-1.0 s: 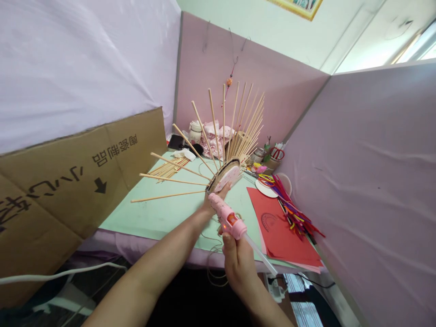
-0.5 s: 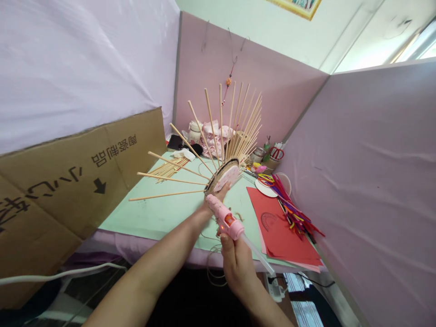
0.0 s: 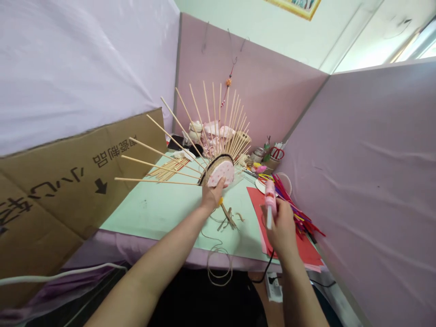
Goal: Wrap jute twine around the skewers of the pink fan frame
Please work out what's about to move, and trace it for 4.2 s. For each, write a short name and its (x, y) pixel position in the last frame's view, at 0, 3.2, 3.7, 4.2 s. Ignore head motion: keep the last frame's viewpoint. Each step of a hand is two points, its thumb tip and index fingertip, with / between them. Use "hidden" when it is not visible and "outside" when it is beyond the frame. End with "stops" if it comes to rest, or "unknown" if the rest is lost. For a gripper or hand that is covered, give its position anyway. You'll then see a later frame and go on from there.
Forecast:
pink hot glue gun: (270, 199) (268, 211) stops
right hand: (278, 203)/(279, 203) (217, 186)/(216, 172) (215, 195)/(215, 179) (224, 192)/(219, 179)

